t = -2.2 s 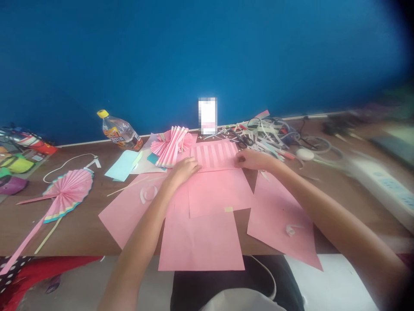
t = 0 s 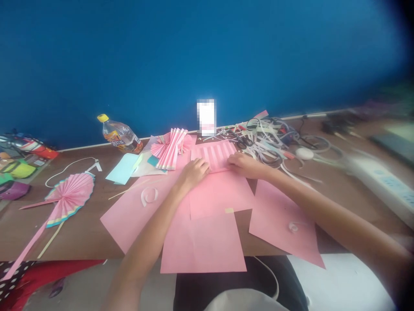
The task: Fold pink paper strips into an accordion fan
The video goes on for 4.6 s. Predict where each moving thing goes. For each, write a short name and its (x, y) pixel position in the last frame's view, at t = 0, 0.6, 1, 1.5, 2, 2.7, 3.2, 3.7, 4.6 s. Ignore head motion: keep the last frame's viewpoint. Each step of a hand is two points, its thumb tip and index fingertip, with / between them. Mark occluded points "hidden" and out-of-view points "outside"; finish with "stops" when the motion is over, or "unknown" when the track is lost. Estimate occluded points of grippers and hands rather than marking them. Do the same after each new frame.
left hand: (209, 170)/(206, 171) (211, 169)/(204, 172) (209, 168)/(201, 173) (208, 168)/(201, 173) (205, 168)/(200, 163) (208, 173)/(225, 171) (197, 169)/(217, 171) (233, 163)/(233, 160) (224, 164)/(228, 150)
right hand: (229, 165)/(232, 170) (232, 166)/(238, 168) (232, 167)/(240, 166) (234, 167)/(242, 166) (238, 167)/(247, 163) (238, 167)/(247, 163) (238, 167)/(246, 164) (237, 167)/(246, 164) (212, 159)/(214, 143)

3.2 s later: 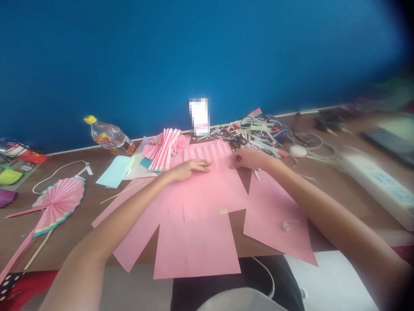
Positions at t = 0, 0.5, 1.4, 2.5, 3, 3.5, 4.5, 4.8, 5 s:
pleated pink paper sheet: (210, 155) (209, 154) (207, 154) (210, 157) (211, 156) (213, 156) (217, 175) (215, 177) (213, 178)
left hand: (191, 171)/(210, 172) (227, 163)/(226, 159) (217, 165)/(222, 150) (201, 150)/(205, 150) (199, 149)/(201, 154) (207, 157)/(210, 159) (200, 154)/(198, 160) (215, 158)/(214, 160) (215, 161)/(214, 163)
right hand: (232, 167)/(240, 164) (231, 167)/(240, 163) (205, 159)/(207, 143) (217, 152)/(214, 142) (223, 169)/(224, 170) (222, 153)/(222, 156) (227, 156)/(227, 155) (224, 155)/(222, 157) (219, 160)/(217, 161)

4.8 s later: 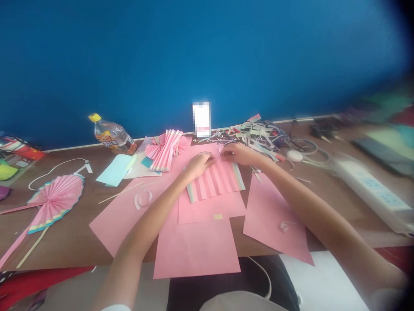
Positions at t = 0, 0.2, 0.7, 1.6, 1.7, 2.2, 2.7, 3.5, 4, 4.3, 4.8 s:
pleated pink paper sheet: (215, 178) (213, 179) (210, 182) (211, 171) (212, 169) (211, 178) (211, 179) (210, 179) (207, 176) (207, 177) (208, 179)
left hand: (216, 160)/(215, 162) (216, 162)/(215, 164) (212, 166)/(207, 168) (188, 158)/(199, 158) (187, 156)/(200, 156) (213, 162)/(213, 163) (215, 167)/(217, 157) (216, 166)/(211, 163) (209, 171)/(216, 160) (210, 167)/(213, 165) (207, 166)/(209, 165)
right hand: (225, 157)/(223, 159) (220, 161)/(218, 162) (227, 164)/(224, 165) (233, 153)/(230, 156) (234, 152)/(229, 155) (228, 157)/(223, 161) (226, 158)/(219, 160) stops

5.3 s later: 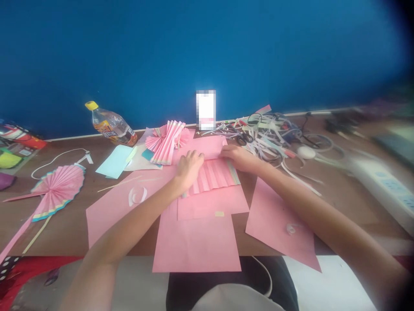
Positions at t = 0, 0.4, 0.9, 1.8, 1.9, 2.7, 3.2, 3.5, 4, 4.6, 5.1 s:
pleated pink paper sheet: (210, 175) (212, 166) stops
left hand: (193, 162)/(200, 161) (204, 156)/(206, 155) (196, 159)/(200, 157) (208, 153)/(204, 148) (207, 153)/(204, 146) (169, 108)/(173, 101) (217, 161)/(217, 152) (212, 165)/(210, 154) (192, 158)/(198, 158) (194, 160)/(199, 157) (210, 166)/(203, 155)
right hand: (233, 157)/(218, 159) (234, 156)/(230, 160) (231, 157)/(219, 154) stops

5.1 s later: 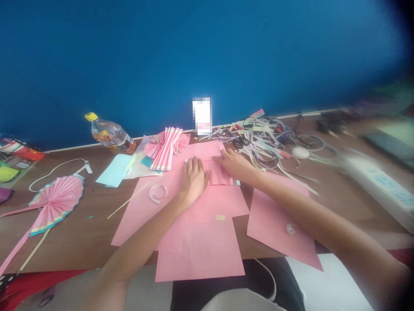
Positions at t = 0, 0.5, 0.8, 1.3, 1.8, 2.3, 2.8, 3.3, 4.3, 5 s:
pleated pink paper sheet: (212, 173) (213, 173) (212, 173) (212, 173) (214, 172) (212, 173) (212, 173) (214, 175) (209, 157) (208, 155)
left hand: (209, 171)/(201, 160) (207, 173)/(201, 160) (206, 173)/(200, 160) (206, 173)/(198, 160) (211, 172)/(207, 158) (198, 161)/(201, 162) (199, 161)/(196, 161) (209, 159)/(209, 161) unknown
right hand: (227, 162)/(215, 158) (228, 162)/(215, 158) (227, 162)/(217, 159) (231, 161)/(222, 162) (230, 160)/(223, 162) (225, 156)/(224, 158) (227, 157)/(226, 157) (227, 152)/(223, 156) (231, 165)/(229, 168) (227, 164)/(228, 167)

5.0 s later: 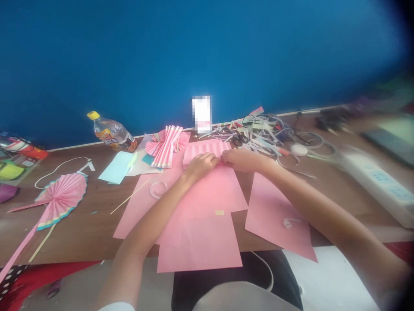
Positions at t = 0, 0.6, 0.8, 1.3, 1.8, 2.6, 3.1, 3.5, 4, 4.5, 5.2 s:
left hand: (213, 163)/(214, 164) (208, 162)/(206, 163) (209, 164)/(206, 162) (195, 160)/(196, 164) (195, 168)/(196, 165) (210, 159)/(211, 160) (214, 162)/(219, 157) (216, 163)/(222, 157) (216, 160)/(221, 157) (214, 161)/(217, 160) (213, 160)/(220, 157)
right hand: (226, 161)/(227, 164) (232, 161)/(234, 164) (235, 159)/(236, 161) (243, 161)/(243, 163) (237, 161)/(235, 163) (238, 159)/(235, 160) (236, 156)/(235, 158) (235, 154)/(234, 156) (233, 159)/(230, 161) (233, 158)/(230, 161) (232, 155)/(229, 157)

